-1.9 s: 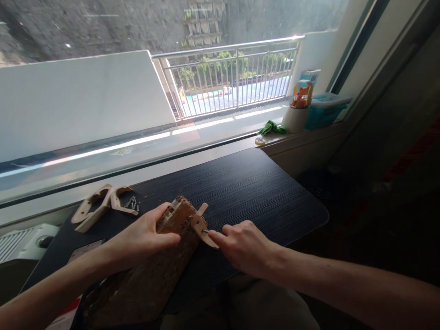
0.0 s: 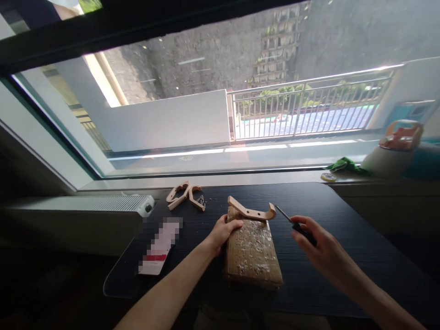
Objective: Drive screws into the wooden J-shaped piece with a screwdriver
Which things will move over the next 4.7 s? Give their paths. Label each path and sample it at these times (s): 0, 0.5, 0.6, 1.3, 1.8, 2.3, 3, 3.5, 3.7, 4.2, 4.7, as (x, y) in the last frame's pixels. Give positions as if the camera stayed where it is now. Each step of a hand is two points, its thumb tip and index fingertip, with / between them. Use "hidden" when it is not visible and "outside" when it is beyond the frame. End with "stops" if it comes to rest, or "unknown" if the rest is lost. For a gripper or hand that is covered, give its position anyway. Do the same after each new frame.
tape-wrapped cardboard block: (252, 249) (231, 254) (227, 255) (218, 251) (235, 259) (234, 260) (238, 268) stops
wooden J-shaped hook: (252, 214) (239, 213) (228, 218) (211, 209) (215, 221) (215, 226) (220, 227) (229, 225) stops
black-handled screwdriver: (297, 226) (295, 215) (298, 215) (276, 219) (248, 218) (232, 213) (232, 217) (241, 217) (241, 216) (239, 217) (239, 211)
left hand: (244, 224)/(241, 218) (227, 226)/(227, 218) (217, 230)/(218, 222) (202, 226)/(202, 220) (208, 241)/(206, 227) (210, 245)/(204, 225) (212, 240)/(213, 226) (218, 228)/(221, 225) (219, 228)/(221, 224) (226, 229)/(223, 222) (226, 230)/(223, 222)
right hand: (294, 232)/(289, 221) (295, 223)/(287, 210) (297, 222)/(289, 210) (276, 230)/(266, 217) (251, 221)/(243, 217) (245, 216)/(237, 217) (239, 211)/(241, 218) (246, 214)/(245, 217) (247, 212)/(246, 215) (242, 212)/(242, 217) (243, 209)/(241, 212)

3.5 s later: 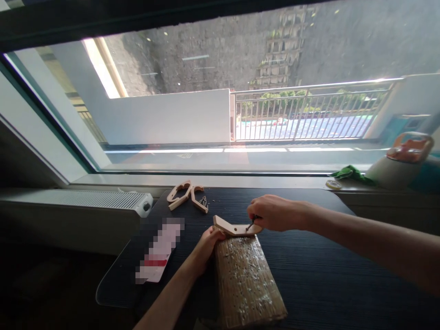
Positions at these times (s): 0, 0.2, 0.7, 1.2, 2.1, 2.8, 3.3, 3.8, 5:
tape-wrapped cardboard block: (247, 278) (247, 277) (247, 275) (247, 276) (247, 274) (247, 277) (244, 279) (231, 286) (231, 288)
wooden J-shaped hook: (236, 230) (236, 229) (238, 228) (238, 228) (238, 228) (238, 228) (239, 228) (242, 236) (269, 254)
black-handled screwdriver: (252, 224) (252, 222) (250, 224) (251, 218) (252, 215) (254, 215) (256, 213) (261, 224) (292, 264)
left hand: (226, 233)/(228, 230) (226, 233)/(228, 229) (234, 236)/(230, 227) (234, 236)/(230, 227) (234, 235)/(230, 228) (235, 234)/(230, 228) (235, 235)/(230, 229) (235, 240)/(234, 226) (258, 252)/(252, 228)
right hand: (257, 221)/(256, 224) (259, 219)/(256, 221) (254, 218)/(253, 223) (256, 216)/(253, 219) (253, 207)/(254, 214) (255, 207)/(256, 214) (258, 210)/(253, 211) (258, 219)/(261, 220) (298, 265)/(287, 262)

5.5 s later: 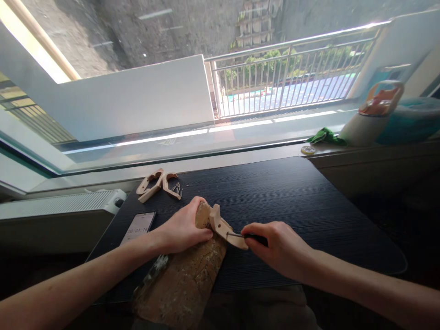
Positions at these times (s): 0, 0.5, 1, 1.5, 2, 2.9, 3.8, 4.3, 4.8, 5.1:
right hand: (249, 240)/(244, 242) (256, 250)/(246, 248) (255, 245)/(247, 233) (251, 239)/(247, 238) (261, 250)/(249, 246) (258, 245)/(245, 240) (256, 238)/(249, 235) (263, 249)/(250, 245) (261, 247)/(252, 239) (262, 249)/(249, 244)

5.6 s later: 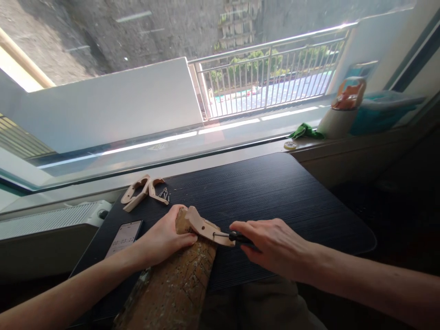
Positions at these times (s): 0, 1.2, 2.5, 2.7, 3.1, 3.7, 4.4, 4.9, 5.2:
right hand: (244, 243)/(236, 235) (239, 236)/(236, 234) (250, 235)/(243, 237) (244, 237)/(243, 239) (247, 240)/(239, 237) (240, 234)/(240, 236) (237, 232)/(239, 237) (242, 236)/(241, 241) (234, 228)/(245, 240)

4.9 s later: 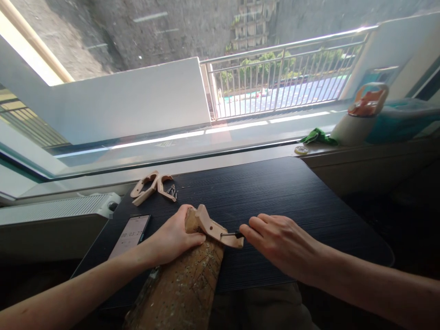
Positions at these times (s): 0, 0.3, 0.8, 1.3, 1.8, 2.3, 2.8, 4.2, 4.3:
tape-wrapped cardboard block: (180, 282) (182, 281) (209, 276) (212, 274) (215, 275) (215, 268) stops
wooden J-shaped hook: (216, 230) (213, 228) (216, 223) (215, 223) (217, 222) (222, 223) stops
black-handled screwdriver: (238, 235) (241, 233) (265, 200) (235, 209) (250, 200) stops
left hand: (204, 234)/(200, 213) (203, 235)/(199, 215) (211, 233)/(205, 221) (208, 231)/(202, 225) (207, 234)/(201, 225) (172, 195)/(173, 195) (177, 192)/(174, 185) (213, 221)/(215, 227) (213, 221)/(215, 227)
right hand: (253, 238)/(251, 244) (246, 229)/(255, 243) (273, 208)/(267, 208) (240, 212)/(237, 218) (252, 202)/(249, 205) (255, 201)/(256, 203) stops

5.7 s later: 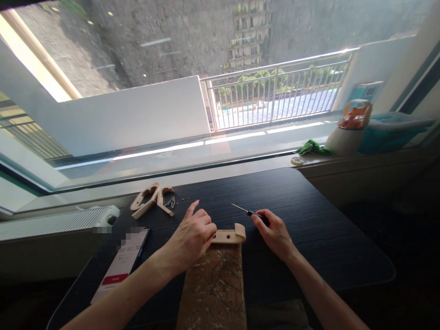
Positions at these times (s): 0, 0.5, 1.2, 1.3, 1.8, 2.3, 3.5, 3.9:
black-handled screwdriver: (251, 214) (252, 212) (220, 228) (218, 228) (208, 229) (200, 222) (199, 227) (198, 225)
right hand: (254, 215)/(254, 218) (256, 213)/(254, 211) (222, 231)/(219, 228) (220, 231)/(218, 229) (214, 230)/(209, 235) (202, 224)/(198, 224) (192, 223)/(202, 220) (199, 224)/(201, 227)

